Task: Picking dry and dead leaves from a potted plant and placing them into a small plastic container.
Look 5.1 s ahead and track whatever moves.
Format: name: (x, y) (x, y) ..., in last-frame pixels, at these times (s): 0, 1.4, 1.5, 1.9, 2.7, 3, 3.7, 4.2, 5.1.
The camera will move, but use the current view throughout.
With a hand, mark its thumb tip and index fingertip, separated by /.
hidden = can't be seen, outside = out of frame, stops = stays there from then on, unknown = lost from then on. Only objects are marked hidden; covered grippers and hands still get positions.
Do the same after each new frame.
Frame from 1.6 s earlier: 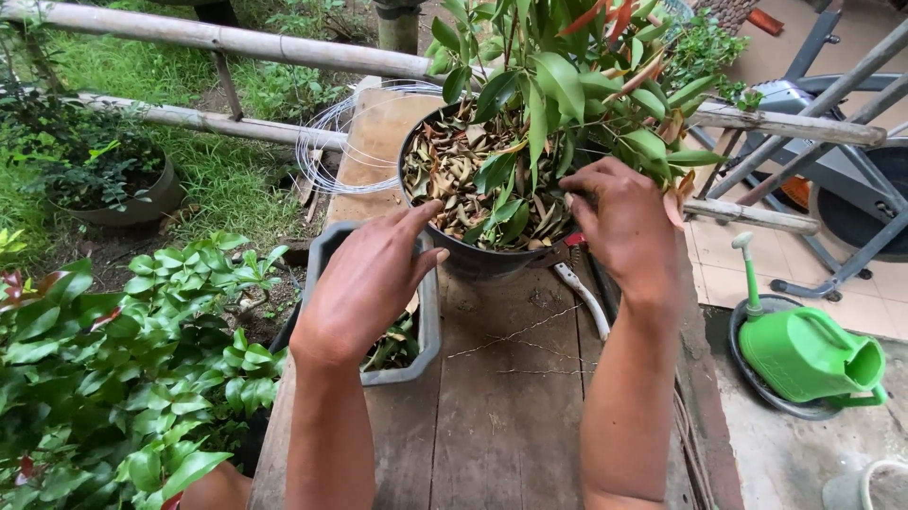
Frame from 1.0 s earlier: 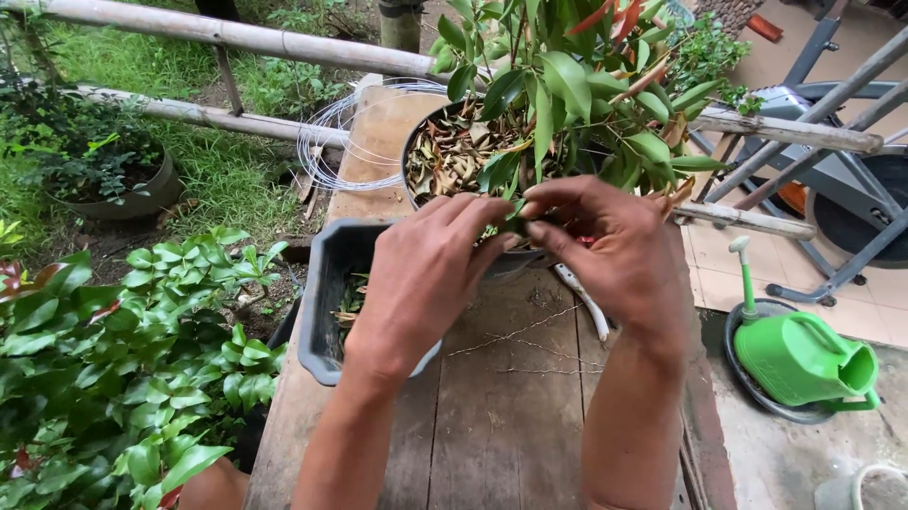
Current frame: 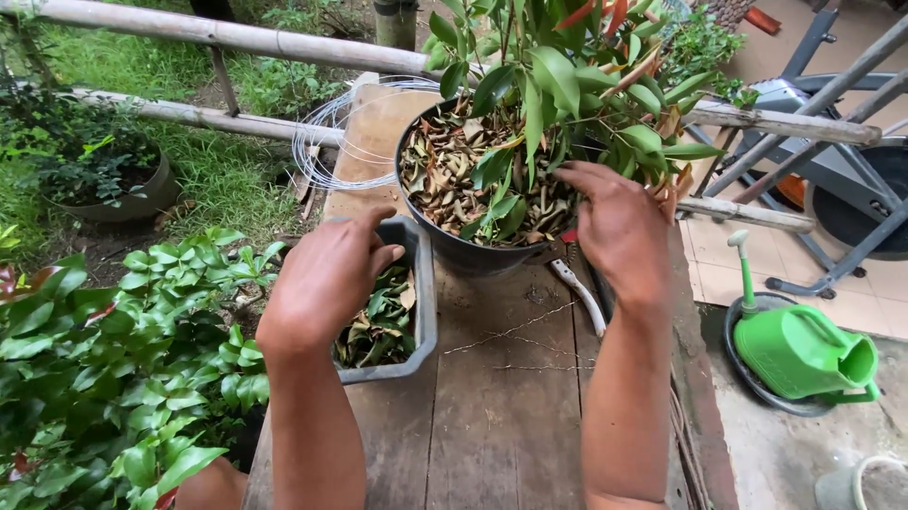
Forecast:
left hand: (390, 253)/(388, 219) (420, 254)/(414, 215) (418, 254)/(411, 215) (422, 254)/(413, 217) (430, 253)/(416, 208) stops
right hand: (586, 210)/(552, 183) (592, 228)/(558, 213) (595, 225)/(559, 204) (602, 221)/(560, 188) (588, 240)/(552, 226) (578, 228)/(555, 219) (576, 229)/(550, 215) (558, 216)/(546, 207) (547, 191)/(551, 193)

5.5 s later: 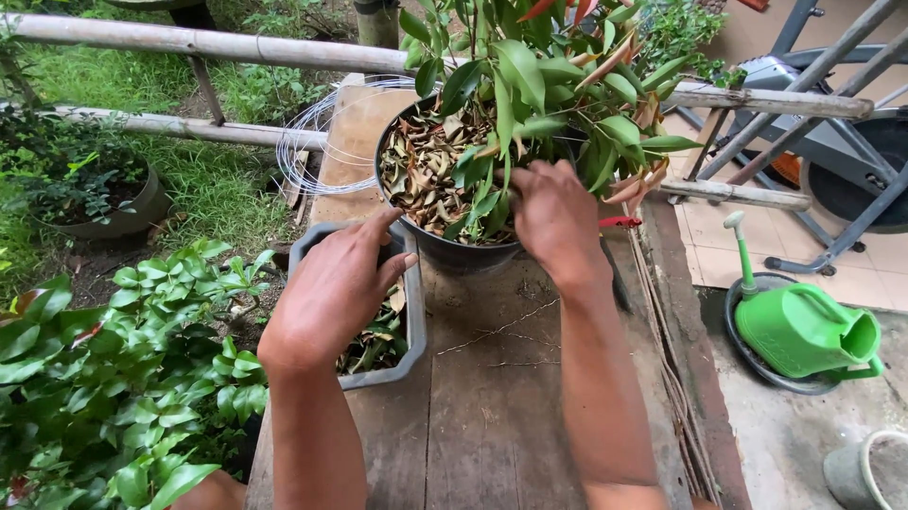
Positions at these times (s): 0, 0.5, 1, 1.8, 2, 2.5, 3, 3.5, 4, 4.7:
right hand: (509, 195)/(507, 188) (502, 201)/(494, 187) (541, 192)/(531, 167) (552, 185)/(535, 170) (534, 190)/(522, 173) (517, 181)/(520, 173) (509, 180)/(525, 170) (524, 195)/(526, 190) (540, 189)/(537, 188) (534, 203)/(535, 197)

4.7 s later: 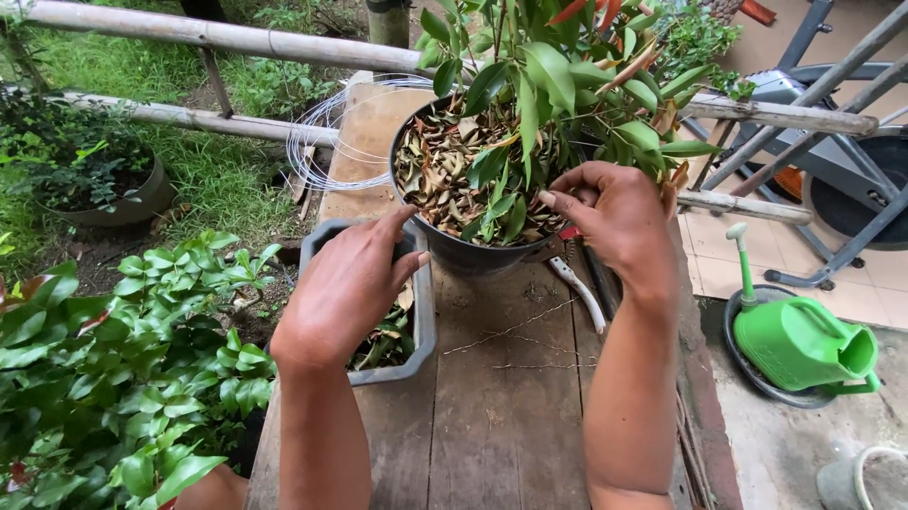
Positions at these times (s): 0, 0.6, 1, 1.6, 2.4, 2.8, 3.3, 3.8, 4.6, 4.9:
pale olive dry leaf: hidden (438, 239) (402, 232) (383, 237) hidden hidden hidden hidden hidden hidden
narrow reddish-brown dry leaf: hidden hidden hidden hidden hidden hidden hidden (547, 164) (543, 199) (440, 223)
left hand: (424, 259)/(413, 212) (427, 245)/(417, 235) (400, 248)/(386, 269) (381, 255)/(356, 283) (399, 254)/(380, 212) (401, 257)/(384, 213) (402, 257)/(387, 213) (406, 256)/(390, 209) (462, 252)/(449, 211) (437, 239)/(424, 237)
right hand: (547, 204)/(549, 198) (441, 254)/(442, 223) (475, 208)/(406, 183) (547, 196)/(541, 180) (555, 182)/(552, 171) (553, 177)/(548, 165) (562, 171)/(567, 155) (553, 174)/(559, 161) (557, 218)/(553, 203) (452, 229)/(447, 217)

